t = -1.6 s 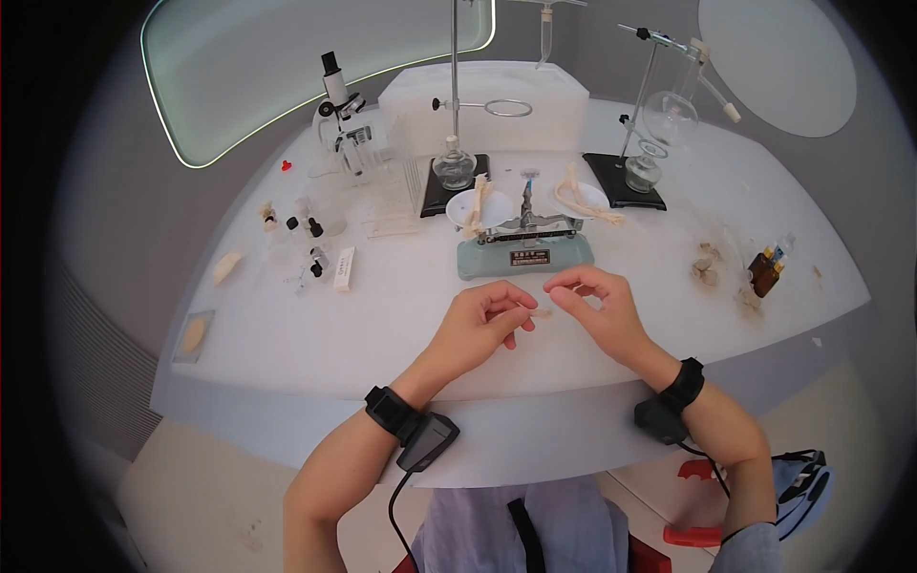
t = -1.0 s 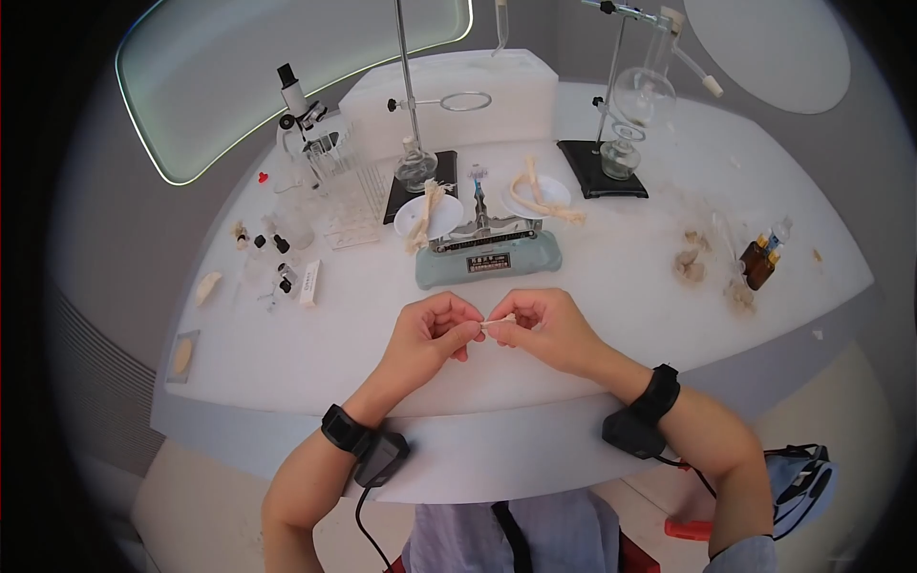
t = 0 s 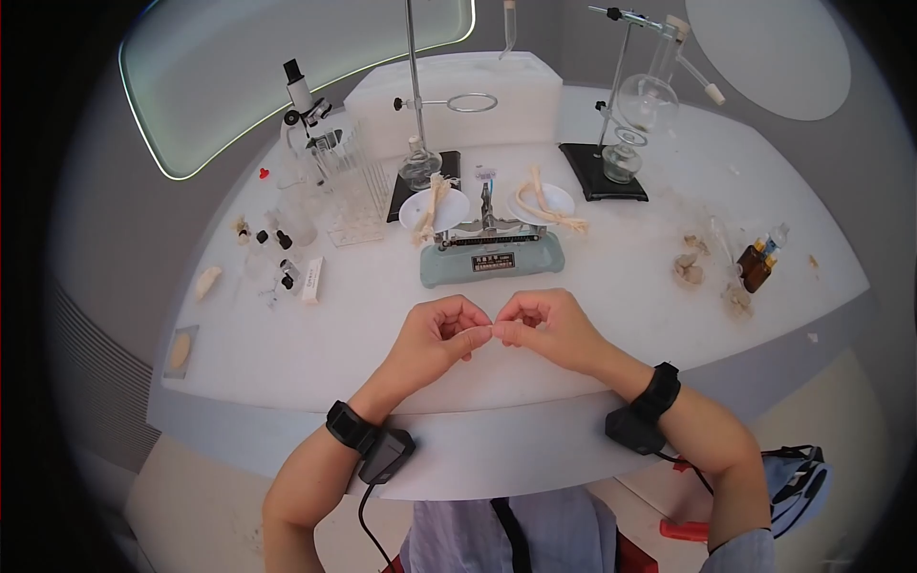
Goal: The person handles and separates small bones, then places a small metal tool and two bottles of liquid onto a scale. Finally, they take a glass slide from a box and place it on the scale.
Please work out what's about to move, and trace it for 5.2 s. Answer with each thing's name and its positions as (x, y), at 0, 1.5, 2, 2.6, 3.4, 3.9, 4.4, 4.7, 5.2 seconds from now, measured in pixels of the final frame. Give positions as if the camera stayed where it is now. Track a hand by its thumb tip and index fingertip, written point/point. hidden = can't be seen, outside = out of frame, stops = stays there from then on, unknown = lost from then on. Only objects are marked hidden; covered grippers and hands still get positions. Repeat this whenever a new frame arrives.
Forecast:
small thin bone: (493, 328) (486, 317) (478, 311) (475, 314) (477, 312) stops
left hand: (489, 331)/(486, 331) (490, 333)/(492, 325) (486, 323)/(493, 300) (482, 327)/(494, 300) (477, 313)/(492, 294) (479, 320)/(492, 300) (479, 318)/(488, 302) (483, 320)/(490, 309) (483, 319)/(492, 297)
right hand: (498, 331)/(502, 331) (502, 332)/(485, 314) (495, 345)/(477, 313) (494, 348)/(475, 312) (496, 351)/(478, 318) (495, 352)/(478, 313) (495, 352)/(477, 311) (495, 353)/(478, 319) (497, 354)/(476, 306)

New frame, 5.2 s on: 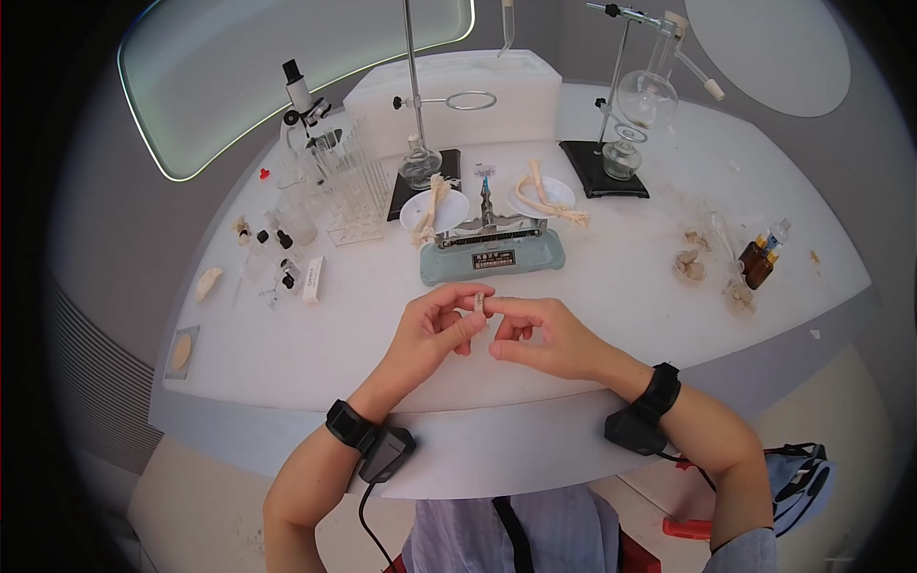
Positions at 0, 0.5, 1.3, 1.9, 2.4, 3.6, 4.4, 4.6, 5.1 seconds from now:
small thin bone: (479, 305) (475, 303) (482, 294) (482, 298) (481, 286) (483, 301) (483, 307) stops
left hand: (483, 316)/(492, 295) (475, 308)/(486, 309) (466, 304)/(494, 306) (461, 311)/(498, 291) (449, 291)/(490, 294) (451, 297)/(497, 314) (457, 300)/(498, 315) (460, 301)/(499, 317) (468, 308)/(500, 316)
right hand: (497, 351)/(476, 304) (496, 348)/(473, 286) (495, 346)/(475, 308) (495, 347)/(478, 314) (497, 346)/(469, 298) (495, 349)/(479, 324) stops

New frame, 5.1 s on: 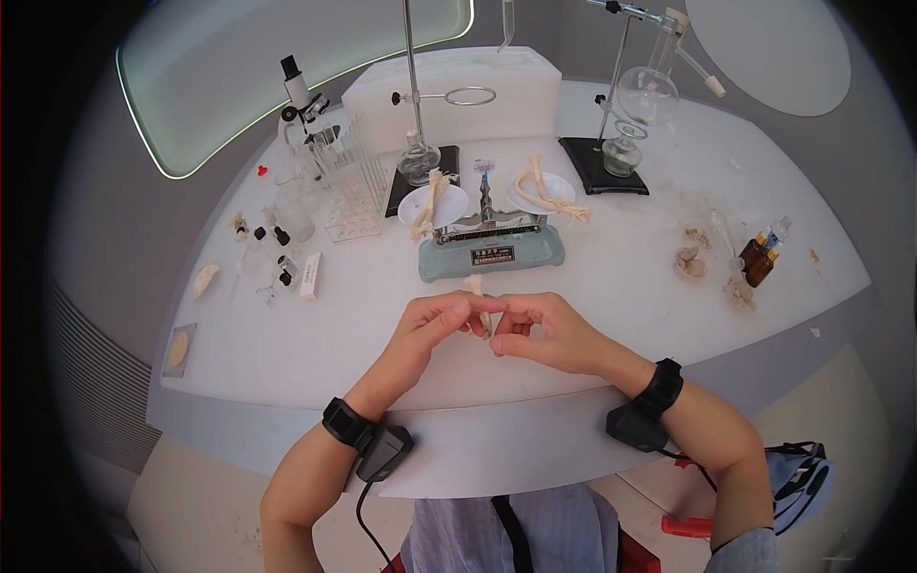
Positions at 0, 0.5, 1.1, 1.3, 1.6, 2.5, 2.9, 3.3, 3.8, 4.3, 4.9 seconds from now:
right hand: (494, 345)/(479, 323) (495, 345)/(480, 321) (495, 347)/(491, 337) (494, 347)/(492, 338) (493, 348)/(484, 334) (494, 348)/(484, 327) (495, 348)/(487, 328) (494, 348)/(490, 323) (494, 348)/(485, 318) (496, 347)/(477, 299) (496, 347)/(477, 299)

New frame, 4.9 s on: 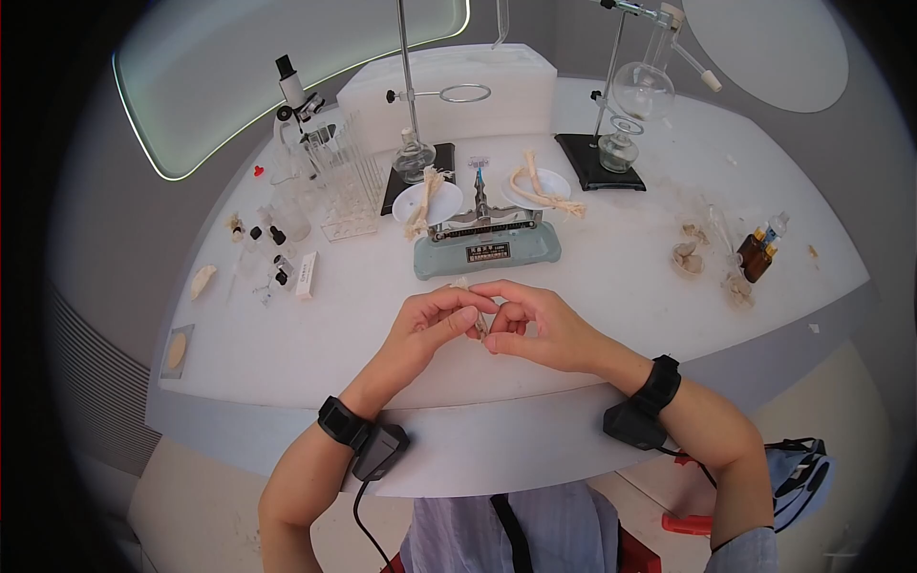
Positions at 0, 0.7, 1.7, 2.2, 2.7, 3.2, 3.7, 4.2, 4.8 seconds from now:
left hand: (476, 311)/(495, 312) (479, 312)/(499, 317) (483, 319)/(497, 324) (482, 319)/(497, 326) (483, 320)/(497, 328) (483, 320)/(498, 325) (484, 321)/(497, 326) stops

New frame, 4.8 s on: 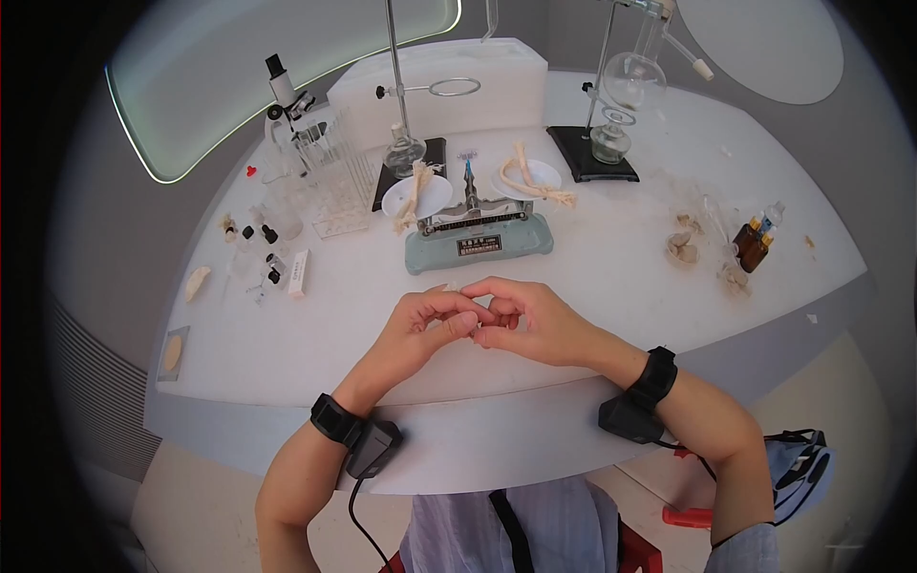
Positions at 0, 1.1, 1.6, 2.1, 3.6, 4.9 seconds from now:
small thin bone: (474, 322) (476, 323) (476, 323) (477, 324) (465, 308) (465, 306)

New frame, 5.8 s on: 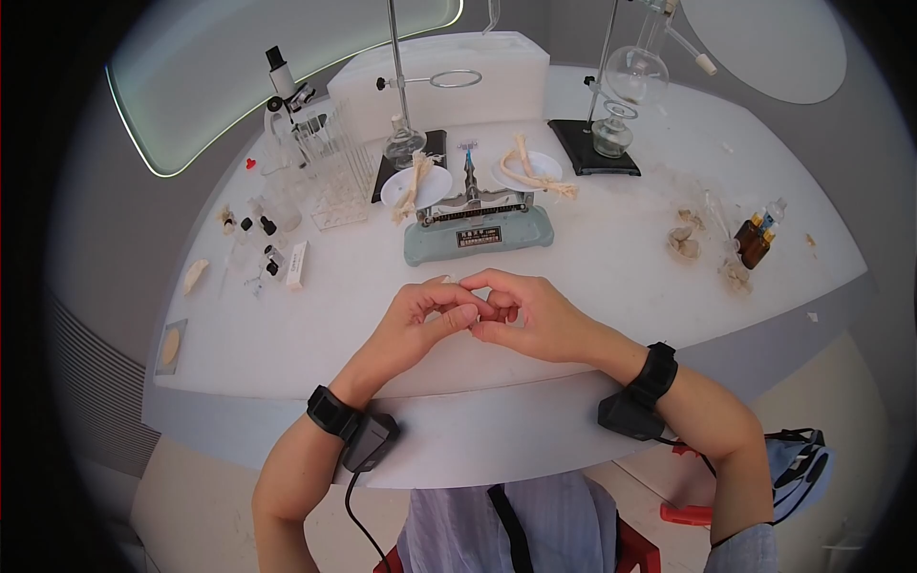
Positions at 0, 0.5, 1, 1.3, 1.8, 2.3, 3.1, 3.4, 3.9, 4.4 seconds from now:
small thin bone: (464, 299) (463, 298) (462, 299) (463, 300) (462, 299) (454, 300) (466, 292) (471, 281) (469, 276) (473, 299)
left hand: (477, 313)/(490, 313) (476, 312)/(488, 314) (477, 313)/(490, 314) (479, 310)/(490, 317) (473, 310)/(486, 314) (463, 298)/(474, 274) (459, 293)/(458, 283) (449, 285)/(449, 277) (437, 278)/(437, 273) (430, 276)/(435, 272)
right hand: (477, 329)/(464, 292) (479, 332)/(464, 292) (480, 332)/(463, 294) (479, 332)/(465, 294) (475, 329)/(465, 292) (478, 329)/(465, 293) (491, 283)/(498, 286) (498, 274)/(502, 275) (502, 270)/(505, 270) (501, 278)/(507, 274)

